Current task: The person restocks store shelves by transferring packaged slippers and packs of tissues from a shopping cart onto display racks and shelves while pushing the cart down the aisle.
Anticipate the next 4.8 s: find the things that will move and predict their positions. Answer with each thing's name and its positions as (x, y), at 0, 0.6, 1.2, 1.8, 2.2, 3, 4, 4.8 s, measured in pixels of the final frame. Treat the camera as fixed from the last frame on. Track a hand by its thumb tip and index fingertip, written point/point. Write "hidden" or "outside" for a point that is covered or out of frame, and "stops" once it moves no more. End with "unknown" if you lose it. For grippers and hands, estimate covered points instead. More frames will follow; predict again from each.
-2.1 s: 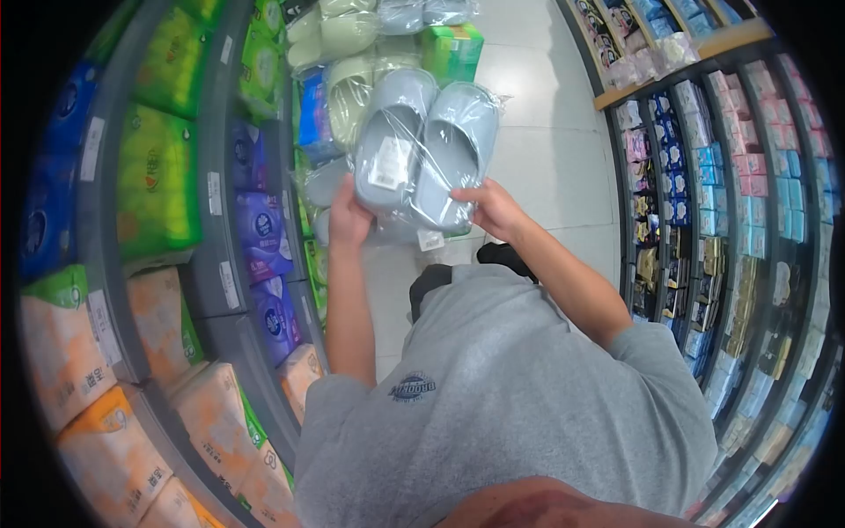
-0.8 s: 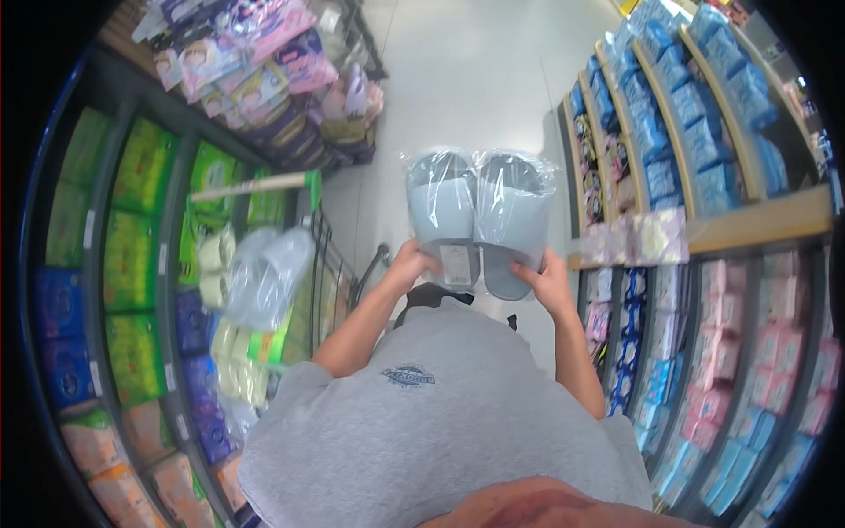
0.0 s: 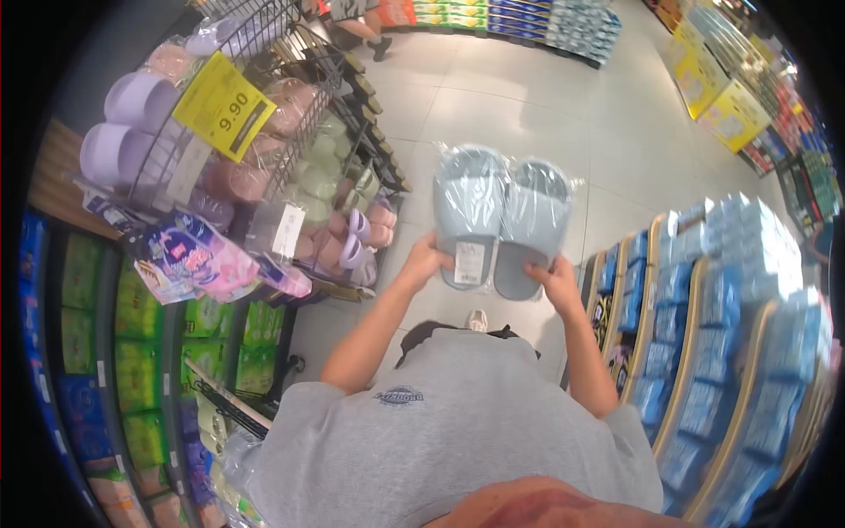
light blue slippers in plastic bag: (502, 220) (460, 52) (445, 7) outside outside outside (196, 30) (205, 20)
left hand: (449, 267)/(457, 244) (440, 104)/(441, 99) (439, 43)/(437, 42) (370, 15)/(365, 19) (330, 3)/(324, 6) outside (206, 27)/(199, 30) (206, 20)/(197, 19)
right hand: (529, 270)/(532, 255) (494, 82)/(496, 81) (472, 23)/(472, 23) outside outside outside (191, 41)/(185, 44) (199, 22)/(192, 21)

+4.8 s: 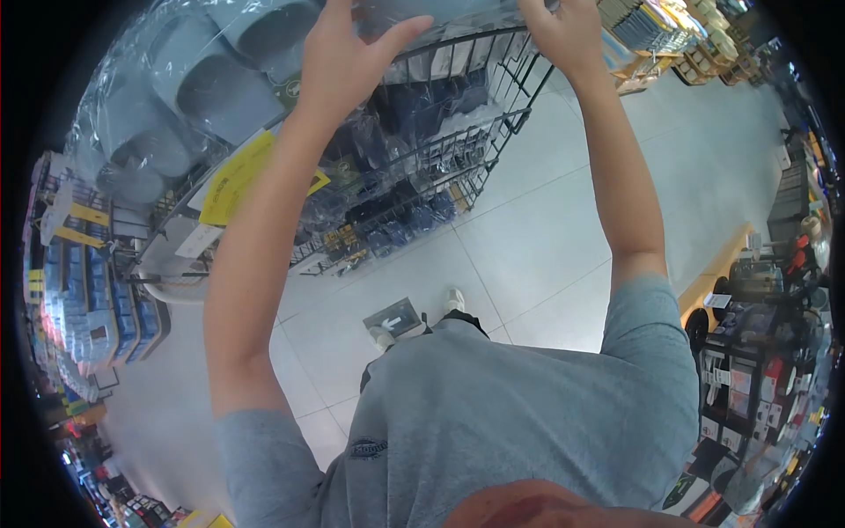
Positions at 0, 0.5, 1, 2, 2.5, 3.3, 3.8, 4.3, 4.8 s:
light blue slippers in plastic bag: (436, 13) (97, 347) hidden hidden hidden hidden hidden hidden hidden
left hand: (426, 22)/outside (238, 390)/(240, 400) (286, 447)/(298, 452) (204, 402)/(206, 404) (96, 292)/(98, 292) (116, 244)/(118, 247) (119, 114)/(122, 113) (140, 72)/(143, 70) (159, 70)/(164, 66)
right hand: outside (217, 405)/(204, 413) (339, 320)/(347, 322) (165, 296)/(167, 295) (138, 251)/(140, 251) (129, 178)/(132, 180) (127, 122)/(129, 123) (132, 92)/(136, 100) (137, 90)/(143, 95)

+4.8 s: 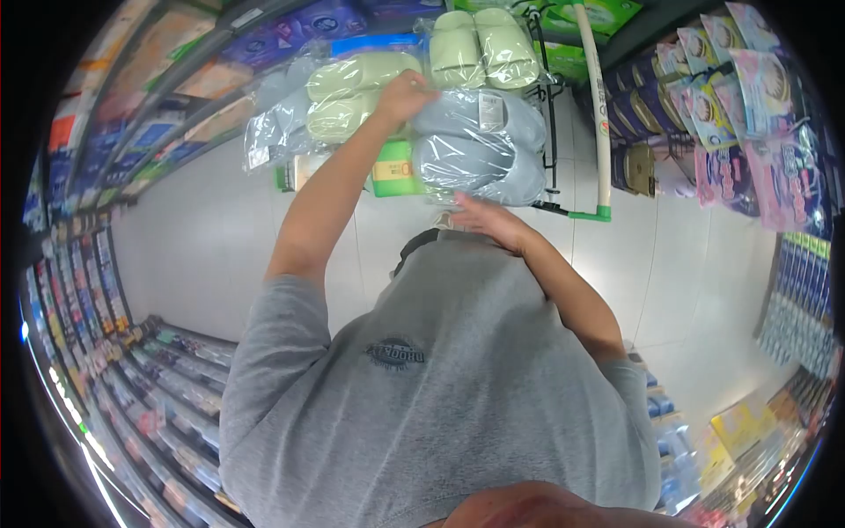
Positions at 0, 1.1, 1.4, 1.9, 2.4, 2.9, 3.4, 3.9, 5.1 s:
light blue slippers in plastic bag: (478, 145) (564, 190) (665, 299) (716, 338) (778, 333) (793, 303) (814, 249) hidden hidden
left hand: (438, 94)/(421, 84) (449, 207)/(476, 167) (640, 323)/(655, 292) (718, 342)/(721, 324) (784, 328)/(785, 320) (801, 300)/(799, 293) (818, 248)/(816, 241) unknown
right hand: (460, 201)/(456, 207) (538, 281)/(544, 270) (657, 367)/(661, 351) (710, 381)/(714, 371) (775, 362)/(775, 358) (795, 327)/(793, 324) (821, 270)/(819, 267) unknown

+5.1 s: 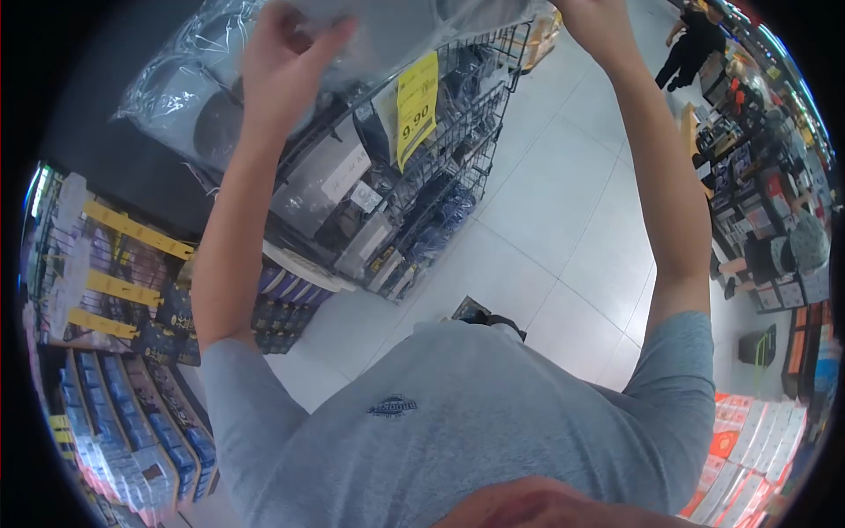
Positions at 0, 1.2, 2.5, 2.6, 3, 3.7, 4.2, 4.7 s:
light blue slippers in plastic bag: (403, 24) (427, 2) hidden hidden hidden hidden hidden hidden
left hand: (352, 25)/outside (400, 48)/(364, 37) (347, 457)/(338, 459) (375, 483)/(375, 489) (300, 500)/(304, 498) (228, 479)/(229, 479) (137, 400)/(139, 401) (133, 367)/(136, 369)
right hand: outside (482, 4)/outside (337, 342)/(342, 340) (354, 346)/(361, 342) (267, 363)/(273, 363) (185, 372)/(190, 371) (172, 364)/(176, 366) (131, 297)/(133, 298)

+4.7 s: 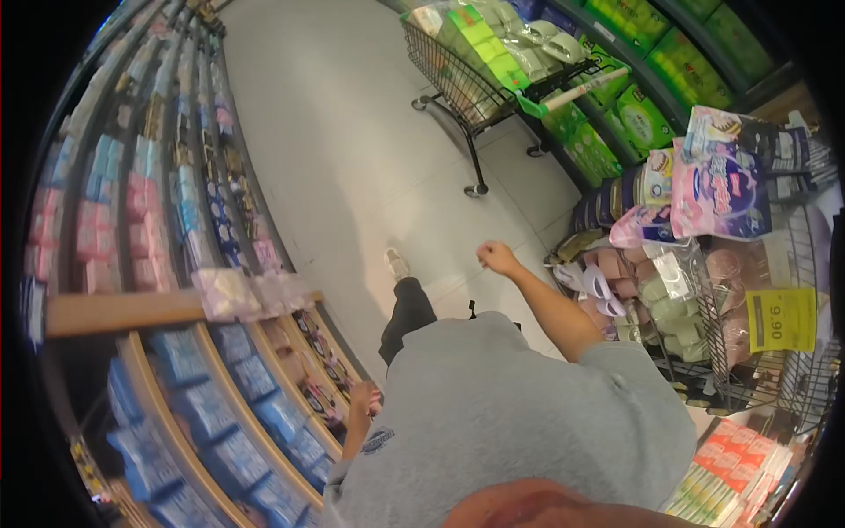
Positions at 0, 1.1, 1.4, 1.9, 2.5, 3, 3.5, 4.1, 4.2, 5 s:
light blue slippers in plastic bag: hidden outside outside outside (452, 10) outside outside (415, 90) (414, 116) (504, 387)
left hand: (370, 382)/(373, 384) (297, 108)/(297, 115) (334, 41)/(335, 45) outside outside/(494, 4) outside outside (414, 22)/(433, 36) (426, 40)/(441, 59) (546, 341)/(544, 354)
right hand: (477, 251)/(478, 256) (403, 22)/(402, 26) outside outside outside outside outside (360, 53)/(373, 70) (359, 76)/(373, 96) (476, 392)/(481, 395)

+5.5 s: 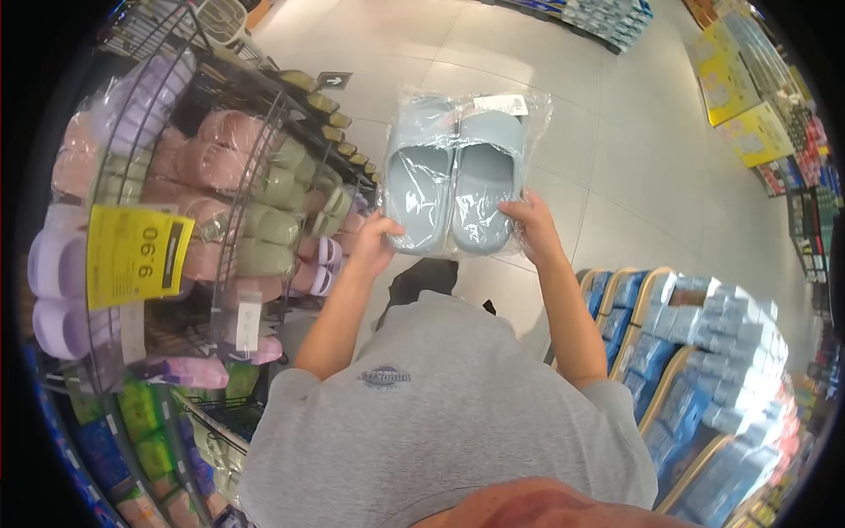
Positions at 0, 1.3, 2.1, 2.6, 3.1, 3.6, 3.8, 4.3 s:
light blue slippers in plastic bag: (457, 174) outside outside (162, 30) (167, 21) (163, 25) (163, 25) hidden
left hand: (396, 228)/(405, 203) outside outside outside outside outside outside outside
right hand: (506, 205)/(501, 191) outside outside outside outside outside outside (327, 37)/(326, 41)

